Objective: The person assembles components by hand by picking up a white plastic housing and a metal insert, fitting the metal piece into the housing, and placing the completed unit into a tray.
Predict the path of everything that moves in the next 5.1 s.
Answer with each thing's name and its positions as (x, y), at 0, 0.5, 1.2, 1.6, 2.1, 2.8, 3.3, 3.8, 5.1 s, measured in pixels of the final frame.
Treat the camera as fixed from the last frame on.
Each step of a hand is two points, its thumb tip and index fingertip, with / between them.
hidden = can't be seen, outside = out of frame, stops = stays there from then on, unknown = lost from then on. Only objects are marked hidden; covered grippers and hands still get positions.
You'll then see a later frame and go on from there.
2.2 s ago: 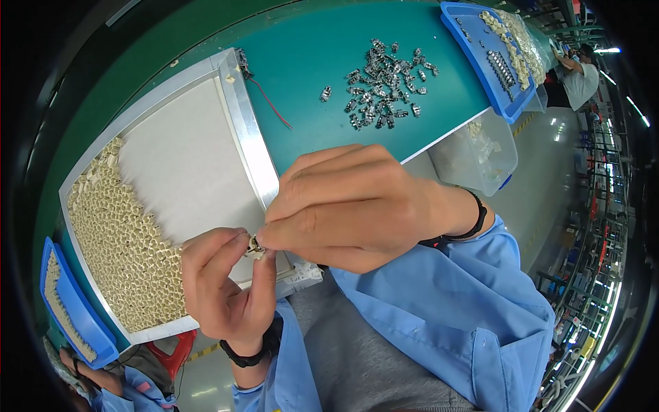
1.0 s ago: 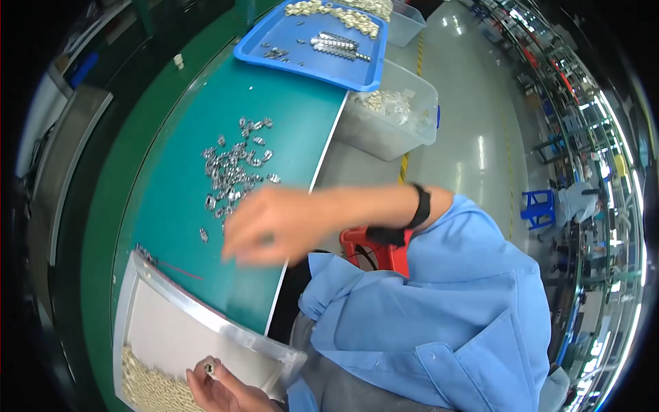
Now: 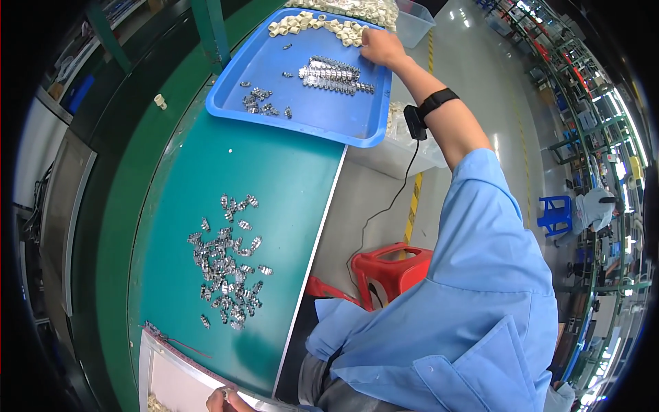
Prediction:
cream plastic socket base: (228, 391) outside outside outside outside outside (206, 376) (206, 376) outside
small metal insert: outside outside outside outside hidden hidden (184, 360) (184, 360) (189, 356)
cream cylindrical plastic housing: (364, 39) (230, 210) outside outside outside outside (183, 343) hidden hidden
left hand: (228, 392)/(220, 389) outside outside outside outside outside outside/(212, 411) (234, 406)/(228, 404) outside
right hand: (362, 47)/(365, 42) (238, 181)/(219, 191) outside outside outside outside (199, 336)/(190, 331) (226, 351)/(217, 349) (197, 345)/(192, 340)

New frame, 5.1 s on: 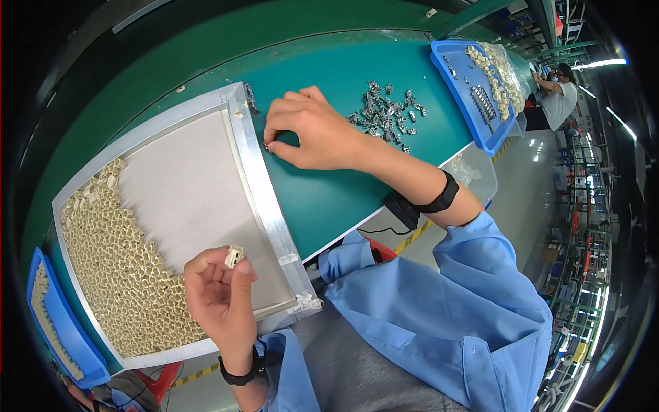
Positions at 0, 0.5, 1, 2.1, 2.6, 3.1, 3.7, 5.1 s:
cream plastic socket base: (234, 256) (240, 253) (247, 270) (256, 293) (258, 295) (241, 294) (265, 256) (263, 239)
small metal insert: (268, 147) (269, 139) (281, 255) (293, 289) (276, 293) (263, 295) (292, 255) hidden
cream cylindrical plastic housing: hidden hidden (321, 157) (321, 157) (321, 157) (321, 157) (314, 210) (289, 234)
left hand: (242, 263)/(223, 250) (248, 264)/(229, 248) (258, 283)/(234, 259) (271, 317)/(246, 278) (284, 316)/(257, 277) (254, 309)/(240, 277) (280, 269)/(262, 246) (287, 254)/(260, 212)
right hand: (276, 150)/(276, 142) (284, 144)/(284, 138) (301, 243)/(293, 239) (316, 284)/(316, 286) (322, 294)/(318, 292) (348, 171)/(340, 159) (327, 218)/(313, 201) (313, 252)/(288, 238)

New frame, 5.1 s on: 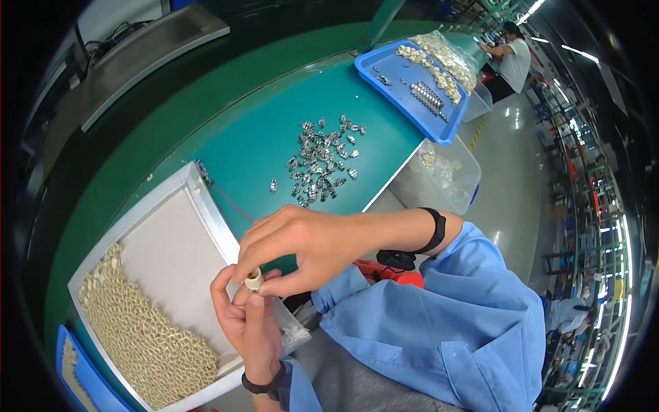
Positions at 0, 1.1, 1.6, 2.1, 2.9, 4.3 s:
cream plastic socket base: (253, 287) hidden (318, 44) (318, 44) hidden hidden
cream cylindrical plastic housing: (253, 278) (326, 39) (321, 38) (321, 38) hidden hidden
left hand: (252, 294)/(230, 265) (214, 288)/(221, 275) (216, 287)/(224, 274) (228, 300)/(228, 283) (189, 319)/(187, 315) (170, 318)/(159, 311)
right hand: (268, 288)/(242, 281) (326, 42)/(327, 35) (379, 35)/(379, 37) (410, 64)/(407, 56) (390, 72)/(390, 80) (264, 208)/(279, 204)

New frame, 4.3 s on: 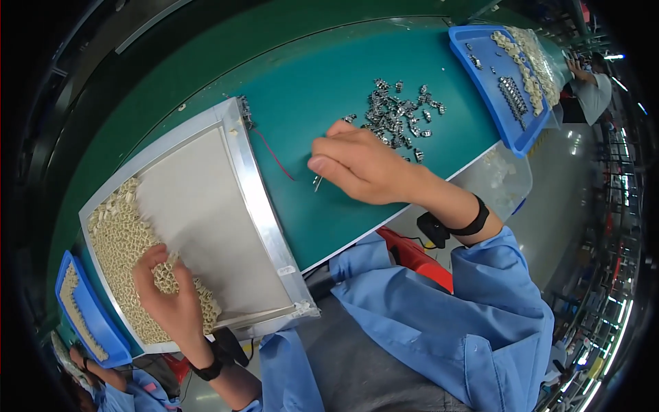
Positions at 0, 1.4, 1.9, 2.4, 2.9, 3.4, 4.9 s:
cream plastic socket base: (172, 259) hidden hidden hidden hidden (241, 292) (278, 297)
small metal insert: (317, 181) hidden hidden hidden hidden (246, 291) (285, 292)
cream cylindrical plastic housing: hidden hidden hidden hidden hidden (237, 273) (261, 319)
left hand: (179, 265)/(168, 257) (233, 326)/(238, 302) (242, 325)/(243, 300) (247, 330)/(245, 301) (251, 329)/(250, 302) (242, 307)/(234, 273) (281, 306)/(270, 281)
right hand: (311, 171)/(330, 170) (238, 319)/(241, 306) (244, 327)/(243, 309) (248, 332)/(249, 307) (247, 334)/(262, 306) (256, 263)/(263, 247) (276, 280)/(323, 279)

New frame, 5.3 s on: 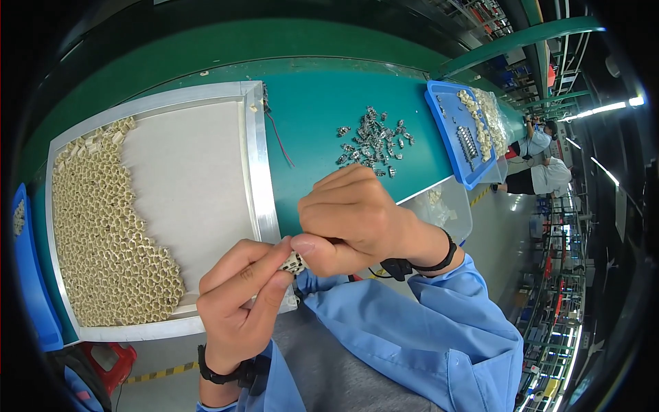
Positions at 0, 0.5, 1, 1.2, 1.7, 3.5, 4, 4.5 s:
cream plastic socket base: (292, 264) (292, 263) (277, 234) (272, 229) hidden hidden hidden hidden
cream cylindrical plastic housing: (301, 257) (297, 243) (293, 227) (285, 217) (342, 28) (390, 41) stops
left hand: (288, 273)/(288, 241) (288, 268)/(293, 243) (266, 239)/(264, 199) (260, 228)/(262, 193) (216, 243)/(234, 218) (123, 199)/(112, 192) (129, 176)/(123, 175) (138, 173)/(131, 173)
right hand: (296, 237)/(337, 233) (290, 242)/(321, 230) (290, 248)/(281, 219) (289, 236)/(277, 215) (334, 35)/(338, 33) (464, 118)/(469, 111) unknown

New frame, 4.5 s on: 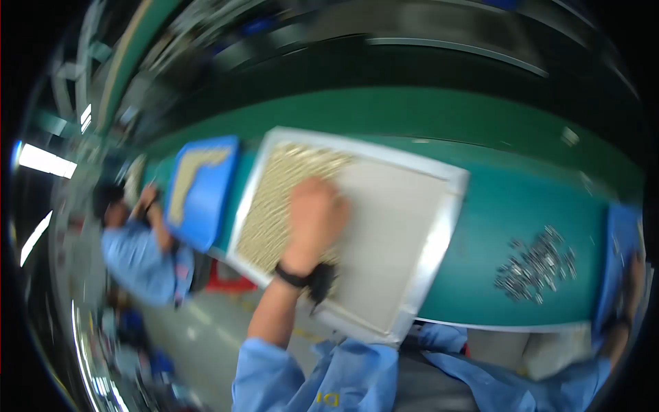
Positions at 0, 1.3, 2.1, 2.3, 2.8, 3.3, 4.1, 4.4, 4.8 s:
cream plastic socket base: hidden (326, 240) (365, 260) (376, 266) (405, 280) (406, 283) (359, 283) (359, 292) (364, 294)
cream cylindrical plastic housing: hidden (640, 256) (592, 273) (566, 279) (443, 289) (445, 271) (407, 282) (395, 298) (408, 304)
small metal insert: hidden hidden hidden hidden (419, 266) (416, 269) (382, 287) (365, 299) (374, 301)
left hand: (336, 202)/(329, 200) (342, 237)/(338, 221) (376, 289)/(380, 273) (386, 291)/(391, 275) (407, 292)/(414, 272) (405, 292)/(410, 276) (359, 290)/(361, 269) (358, 298)/(362, 278) (360, 300)/(368, 281)
right hand: (639, 254)/(640, 251) (641, 256)/(639, 251) (523, 245)/(527, 241) (524, 233)/(529, 232) (421, 277)/(419, 267) (422, 270)/(422, 269) (386, 286)/(386, 276) (372, 306)/(370, 295) (380, 307)/(377, 300)

